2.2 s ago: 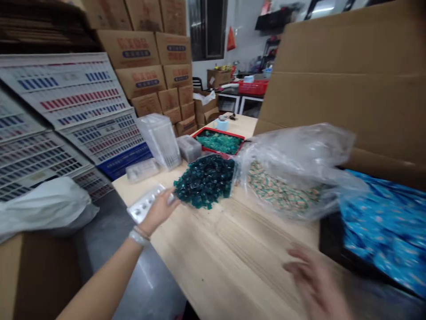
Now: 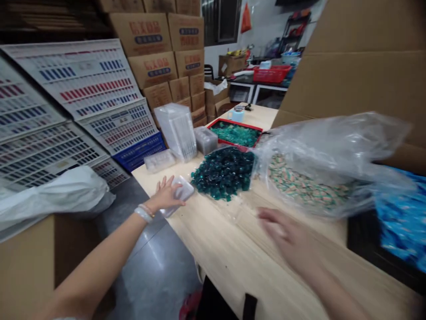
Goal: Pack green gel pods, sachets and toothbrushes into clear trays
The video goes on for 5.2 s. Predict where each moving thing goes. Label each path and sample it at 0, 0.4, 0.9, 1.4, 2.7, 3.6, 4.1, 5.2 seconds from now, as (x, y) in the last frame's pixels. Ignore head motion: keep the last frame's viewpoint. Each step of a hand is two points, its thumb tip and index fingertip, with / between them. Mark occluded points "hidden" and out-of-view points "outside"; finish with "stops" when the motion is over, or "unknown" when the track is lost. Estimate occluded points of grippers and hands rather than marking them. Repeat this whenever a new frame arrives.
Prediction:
clear plastic tray: hidden hidden hidden (182, 179) (300, 229) (292, 232) stops
clear plastic tray: hidden hidden hidden hidden hidden (232, 231) (296, 306) (295, 280)
left hand: (183, 203)/(181, 186) (179, 204)/(180, 190) (179, 203)/(179, 190) (180, 193)/(181, 196) (179, 201)/(180, 193) (191, 214)/(193, 211) (175, 193)/(174, 195) (278, 279)/(293, 280)
right hand: (256, 224)/(248, 216) (185, 201)/(185, 203) (183, 201)/(186, 202) (188, 192)/(192, 185) (301, 225)/(303, 217) (238, 218)/(240, 215) (337, 313)/(335, 316) (323, 292)/(331, 276)

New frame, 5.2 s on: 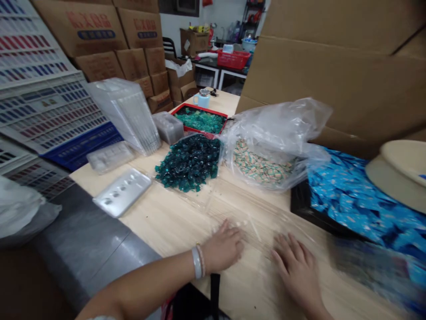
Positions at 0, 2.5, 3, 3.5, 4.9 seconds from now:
clear plastic tray: (256, 244) (234, 245) stops
clear plastic tray: hidden hidden (346, 218) (358, 234) (357, 237)
right hand: (276, 253)/(281, 238) (277, 224)/(276, 211) outside outside outside

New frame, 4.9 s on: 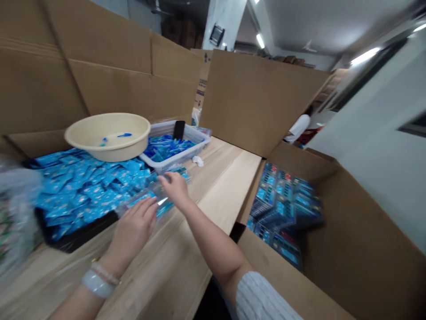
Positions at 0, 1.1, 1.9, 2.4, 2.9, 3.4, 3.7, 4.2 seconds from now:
clear plastic tray: (148, 200) (152, 205) (187, 261) (176, 280) (152, 296) stops
left hand: (159, 212)/(164, 203) outside outside/(80, 311) outside outside (151, 226)/(136, 198) (151, 223)/(136, 194) (155, 231)/(135, 198)
right hand: (163, 176)/(165, 174) (128, 190)/(143, 187) (180, 246)/(181, 249) (152, 304)/(149, 285) (136, 250)/(138, 228) (138, 196)/(145, 186) (134, 193)/(145, 190) (133, 193)/(146, 191)

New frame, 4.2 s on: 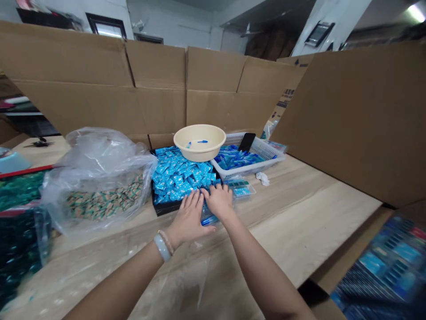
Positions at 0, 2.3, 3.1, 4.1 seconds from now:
left hand: (216, 231)/(205, 194) outside outside outside
right hand: (204, 189)/(211, 191) outside outside outside

